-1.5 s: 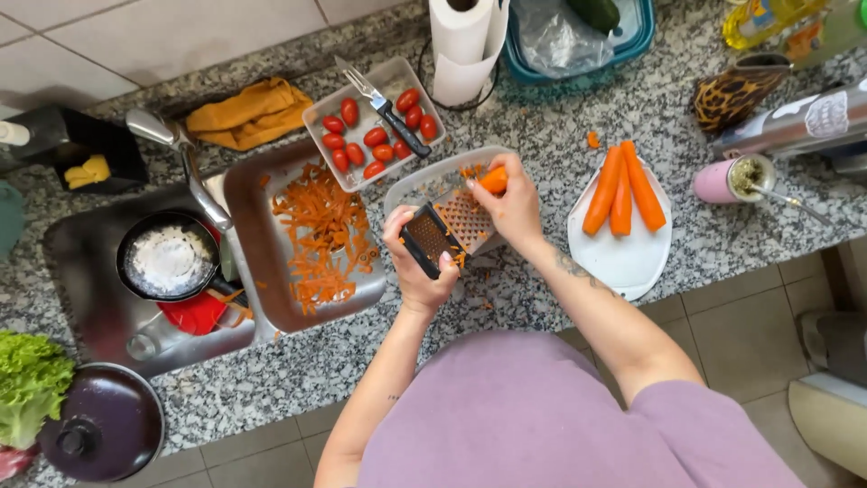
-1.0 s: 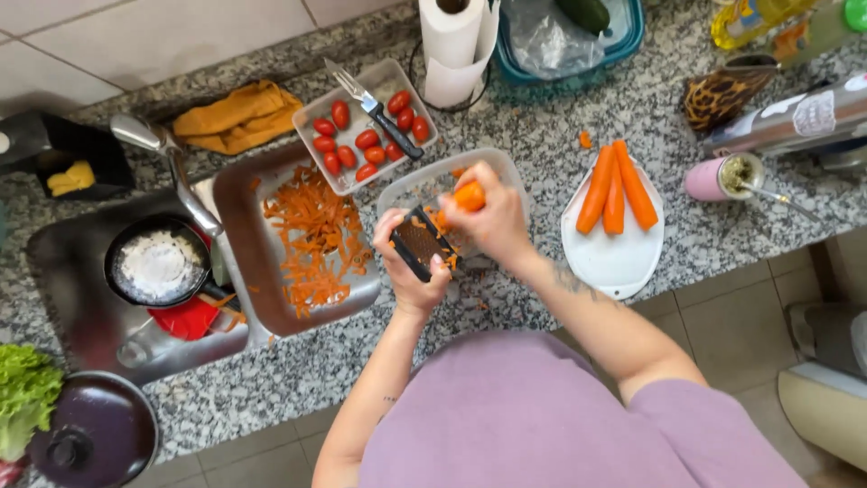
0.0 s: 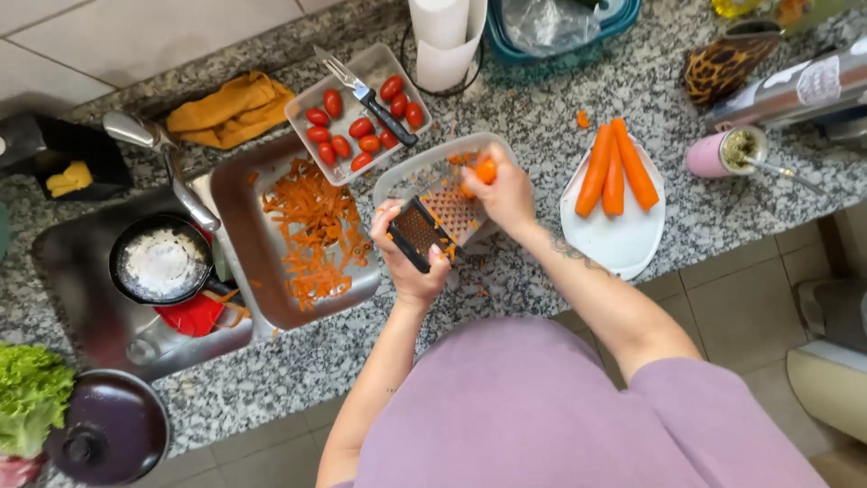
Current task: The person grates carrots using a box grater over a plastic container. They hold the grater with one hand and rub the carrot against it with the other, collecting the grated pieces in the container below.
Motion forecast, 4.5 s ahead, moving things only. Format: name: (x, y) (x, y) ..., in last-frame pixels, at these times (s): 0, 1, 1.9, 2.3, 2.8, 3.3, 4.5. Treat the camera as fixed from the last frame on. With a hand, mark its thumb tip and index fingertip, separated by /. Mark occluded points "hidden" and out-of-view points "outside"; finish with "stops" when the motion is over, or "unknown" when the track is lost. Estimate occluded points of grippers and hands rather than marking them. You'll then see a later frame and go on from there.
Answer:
short peeled carrot piece: (481, 175) (477, 191) (474, 175) (462, 184) (467, 175) (457, 197) (478, 188)
right hand: (459, 173)/(477, 166) (457, 191)/(472, 186) (456, 176)/(473, 171) (449, 176)/(466, 177) (459, 166)/(475, 164) (454, 181)/(467, 183) (478, 182)/(488, 184)

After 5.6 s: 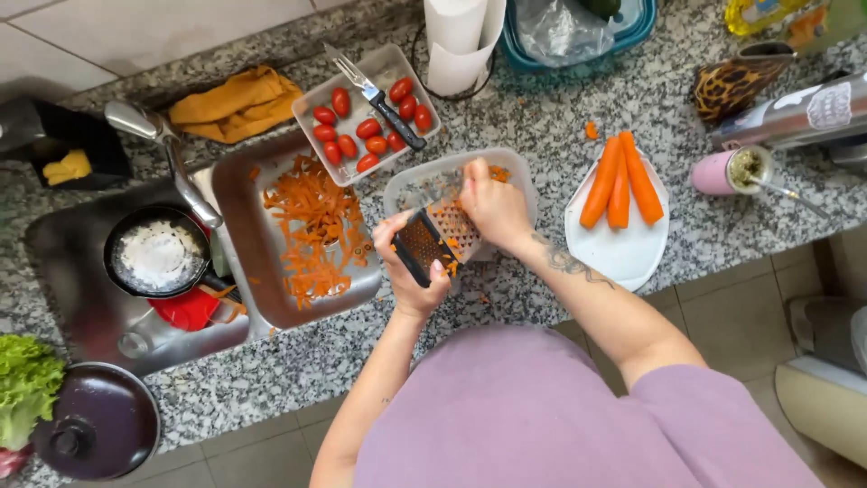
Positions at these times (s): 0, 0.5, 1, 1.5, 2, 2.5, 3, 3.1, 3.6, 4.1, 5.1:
left hand: (443, 263)/(405, 226) (442, 266)/(400, 227) (443, 261)/(406, 220) (453, 255)/(418, 212) (442, 262)/(407, 218) (447, 262)/(410, 218) (445, 262)/(408, 218) (447, 263)/(410, 218) (447, 258)/(414, 212) (456, 255)/(423, 211) (445, 258)/(408, 212)
right hand: (465, 185)/(471, 178) (438, 205)/(443, 190) (468, 192)/(485, 190) (464, 180)/(473, 174) (473, 180)/(469, 162) (459, 195)/(461, 187) (444, 208)/(447, 202) (470, 190)/(471, 184) (471, 193)/(487, 196) (481, 186)/(497, 212) (455, 202)/(474, 228)

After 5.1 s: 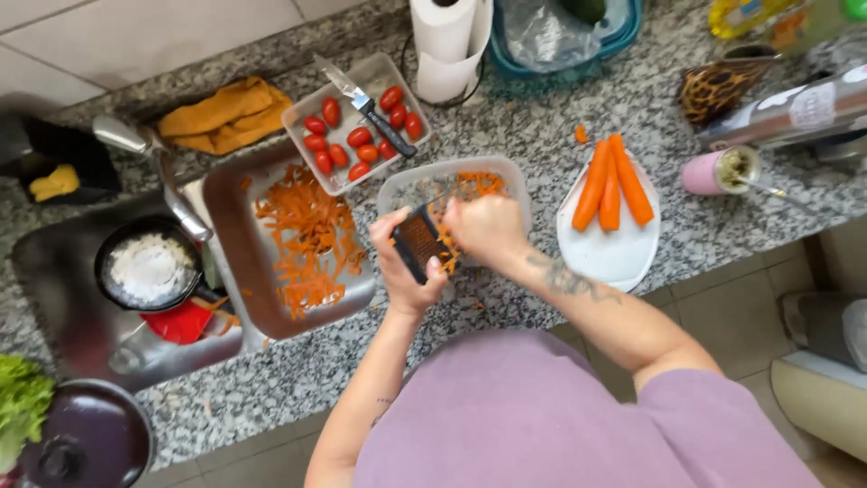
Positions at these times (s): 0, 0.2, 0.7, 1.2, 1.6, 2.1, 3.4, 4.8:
metal box grater with black handle: (427, 240) (433, 236) (433, 236) (442, 235) (456, 232) (456, 226) (438, 245) (426, 248)
short peeled carrot piece: hidden hidden hidden (470, 212) (590, 158) (605, 85) stops
long peeled carrot: (631, 180) (631, 180) (631, 180) (631, 180) (631, 180) (622, 174) (554, 189) (469, 215)
left hand: (440, 263)/(401, 218) (443, 262)/(406, 218) (444, 261)/(408, 216) (445, 259)/(410, 216) (443, 257)/(406, 217) (454, 249)/(425, 196) (431, 272)/(390, 241) (434, 270)/(394, 234)
right hand: (450, 206)/(469, 232) (463, 195)/(480, 220) (462, 198)/(481, 222) (470, 224)/(473, 210) (593, 163)/(600, 157) (625, 198)/(641, 195) (610, 176)/(612, 171) (451, 222)/(480, 200)

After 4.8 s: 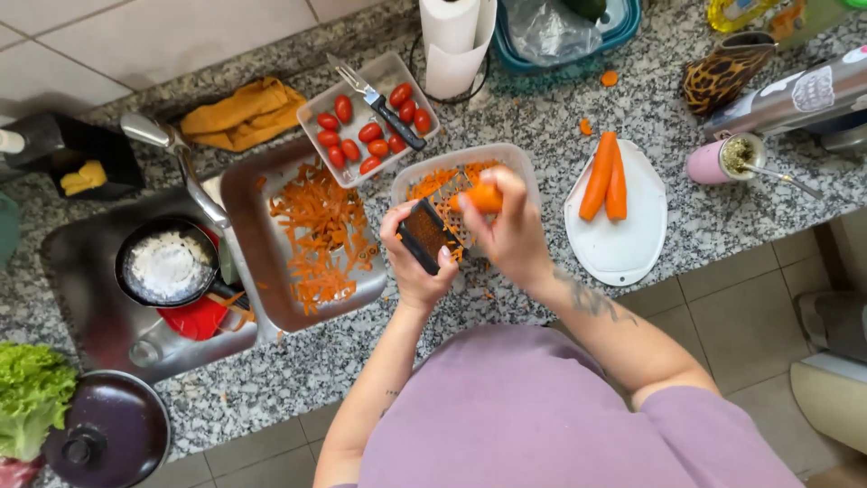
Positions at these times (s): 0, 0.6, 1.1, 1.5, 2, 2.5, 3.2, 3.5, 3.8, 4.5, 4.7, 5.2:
long peeled carrot: (480, 198) (492, 183) (503, 181) (497, 184) (497, 182) (502, 201) (493, 171) (489, 166) (482, 157) (487, 146) (476, 167) (483, 150)
right hand: (463, 200)/(491, 178) (476, 191)/(496, 162) (474, 181)/(487, 193) (471, 197)/(483, 204) (474, 192)/(484, 200) (475, 219)/(483, 222) (477, 180)/(481, 190) (478, 169)/(478, 180) (476, 160)/(472, 173) (479, 141)/(479, 154) (462, 180)/(457, 192) (476, 145)/(476, 157)

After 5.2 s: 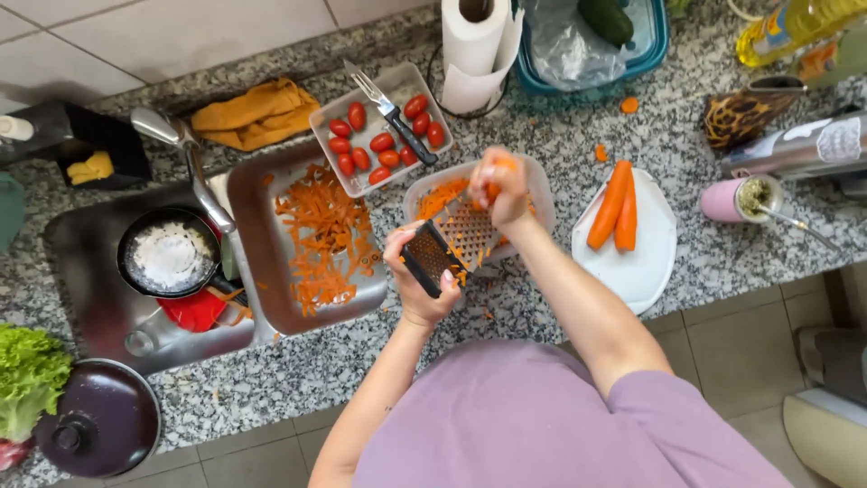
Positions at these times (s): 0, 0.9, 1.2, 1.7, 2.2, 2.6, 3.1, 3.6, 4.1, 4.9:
long peeled carrot: (496, 180) (512, 197) (511, 199) (527, 208) (497, 215) (509, 214) (494, 223) (511, 195) (493, 191) (490, 206)
right hand: (488, 172)/(488, 183) (512, 185)/(507, 199) (515, 181)/(505, 198) (511, 220)/(533, 190) (474, 220)/(501, 194) (489, 215)/(517, 192) (469, 229)/(499, 206) (492, 197)/(520, 180) (465, 195)/(493, 175) (458, 209)/(485, 187)

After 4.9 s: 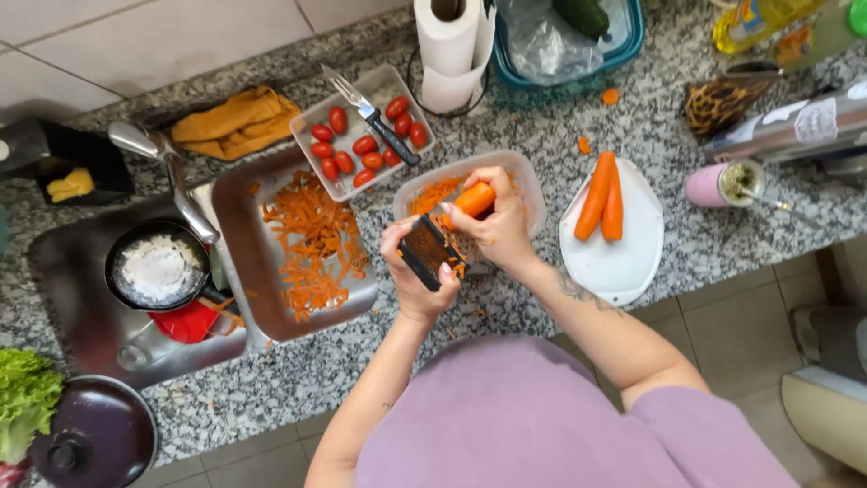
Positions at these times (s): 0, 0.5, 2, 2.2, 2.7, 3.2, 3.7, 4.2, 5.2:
long peeled carrot: (471, 202) (491, 193) (473, 206) (489, 190) (494, 203) (454, 224) (476, 204) (472, 209) (484, 205)
right hand: (440, 207)/(466, 184) (467, 198)/(489, 180) (446, 209)/(466, 193) (464, 193)/(484, 183) (482, 193)/(500, 194) (451, 204)/(467, 209) (476, 185)/(486, 190) (471, 187)/(482, 192) (481, 192)/(491, 195)

